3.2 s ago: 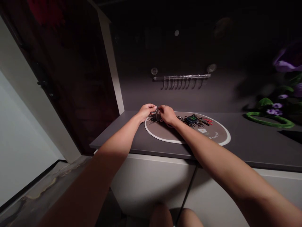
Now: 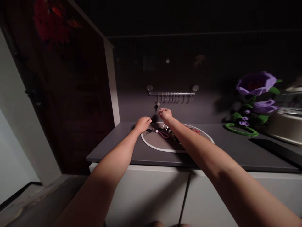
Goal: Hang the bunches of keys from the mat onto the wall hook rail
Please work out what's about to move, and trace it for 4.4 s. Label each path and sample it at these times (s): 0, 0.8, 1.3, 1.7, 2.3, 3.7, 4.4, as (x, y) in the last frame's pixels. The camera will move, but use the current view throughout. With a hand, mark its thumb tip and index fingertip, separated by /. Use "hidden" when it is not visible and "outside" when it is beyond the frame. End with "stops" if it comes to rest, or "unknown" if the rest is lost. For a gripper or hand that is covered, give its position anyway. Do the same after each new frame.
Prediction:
bunch of dark-headed keys: (150, 131) (151, 130) (151, 130) (152, 127) (153, 125) (163, 106) (162, 105)
left hand: (151, 121)/(152, 123) (151, 129)/(152, 130) (151, 126)/(151, 127) (152, 122)/(152, 123) (153, 121)/(153, 121) (155, 121)/(155, 125) (155, 121)/(156, 125)

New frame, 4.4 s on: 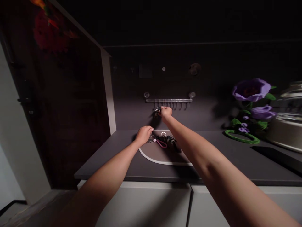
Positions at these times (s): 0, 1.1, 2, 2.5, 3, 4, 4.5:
keys with pink loop strap: (159, 143) (159, 143) (155, 140) (154, 140) (154, 137) (155, 135) (164, 126)
left hand: (152, 129)/(153, 133) (151, 131)/(153, 131) (151, 136)/(151, 138) (151, 133)/(151, 134) (149, 127)/(150, 127) (150, 124)/(150, 123) (158, 117)/(158, 118)
right hand: (161, 107)/(160, 107) (159, 115)/(159, 115) (157, 136)/(154, 135) (156, 135)/(153, 134) (155, 131)/(152, 129) (154, 126)/(154, 127) (163, 118)/(164, 119)

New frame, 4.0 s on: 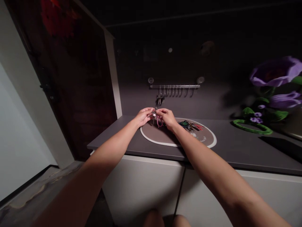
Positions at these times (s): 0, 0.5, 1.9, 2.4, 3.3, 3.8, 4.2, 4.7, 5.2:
keys with pink loop strap: (157, 119) (166, 111) (168, 103) stops
small bunch with black key: hidden hidden (159, 125) (159, 125) (160, 124) (159, 124) (158, 122) (161, 114) (162, 114)
left hand: (153, 109)/(153, 109) (161, 103)/(162, 104) (159, 113)/(160, 116) (158, 113)/(160, 115) (158, 123)/(157, 123) (157, 124)/(157, 123) (159, 118)/(159, 119) (162, 112)/(160, 113) (163, 111)/(161, 111)
right hand: (156, 111)/(156, 112) (166, 104)/(167, 105) (169, 98)/(169, 97) (169, 99)/(170, 98) (164, 121)/(161, 120) (163, 123)/(161, 122) (163, 121)/(160, 120) (163, 112)/(161, 113) (163, 112)/(163, 113)

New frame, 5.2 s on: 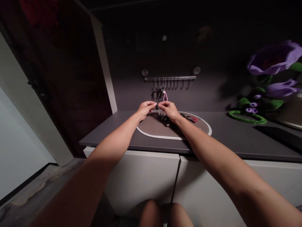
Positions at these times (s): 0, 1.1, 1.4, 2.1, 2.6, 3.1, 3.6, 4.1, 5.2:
small bunch with black key: (157, 107) (167, 99) (167, 90) (167, 91) (167, 92) (167, 92) hidden hidden hidden
left hand: (158, 104)/(156, 104) (160, 108)/(160, 112) (161, 109)/(161, 113) (160, 109)/(160, 113) (158, 109)/(159, 112) (158, 109)/(159, 111) (159, 111)/(161, 111) (161, 113)/(163, 111) (159, 109)/(159, 110)
right hand: (158, 105)/(159, 105) (166, 94)/(168, 96) (168, 86)/(170, 87) (167, 87)/(167, 87) (168, 89)/(168, 90) (169, 89)/(169, 90) (167, 106)/(166, 105) (167, 114)/(165, 113) (167, 114)/(164, 113)

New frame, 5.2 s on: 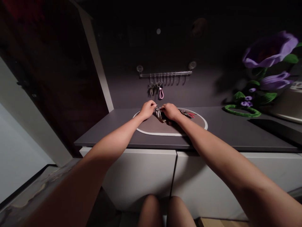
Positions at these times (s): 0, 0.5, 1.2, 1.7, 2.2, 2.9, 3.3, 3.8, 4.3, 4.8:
keys with brown leather fob: (159, 114) (158, 112) (158, 112) (159, 111) (162, 105) (165, 89) (164, 89) (165, 90) (164, 92) (163, 92)
right hand: (163, 110)/(161, 110) (161, 106)/(159, 106) (160, 104)/(158, 105) (162, 101)/(161, 102) (165, 96)/(166, 98) (169, 82)/(169, 80) (167, 83)/(167, 81) (168, 85)/(168, 86) (166, 85)/(167, 86) (167, 88)/(168, 87)

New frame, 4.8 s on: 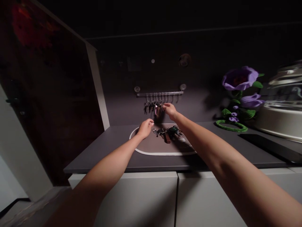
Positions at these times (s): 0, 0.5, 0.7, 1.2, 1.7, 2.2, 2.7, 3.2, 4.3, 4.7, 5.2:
small bunch of metal keys: (157, 132) (157, 132) (157, 132) (156, 131) (155, 128) (154, 125) (155, 126) (159, 122) (165, 106) (163, 107) (163, 108)
left hand: (152, 123)/(154, 123) (154, 127)/(152, 129) (154, 128)/(153, 131) (153, 127)/(153, 129) (152, 122)/(152, 123) (153, 119)/(152, 121) (154, 119)/(153, 120) (155, 122)/(155, 123) (155, 125)/(156, 128) stops
right hand: (162, 106)/(163, 104) (161, 116)/(160, 113) (159, 123)/(158, 121) (157, 127)/(156, 128) (157, 125)/(155, 124) (155, 122)/(154, 122) (155, 121)/(156, 121) (159, 117)/(161, 118) (165, 100)/(166, 100) (164, 101)/(165, 101) (165, 104)/(164, 103)

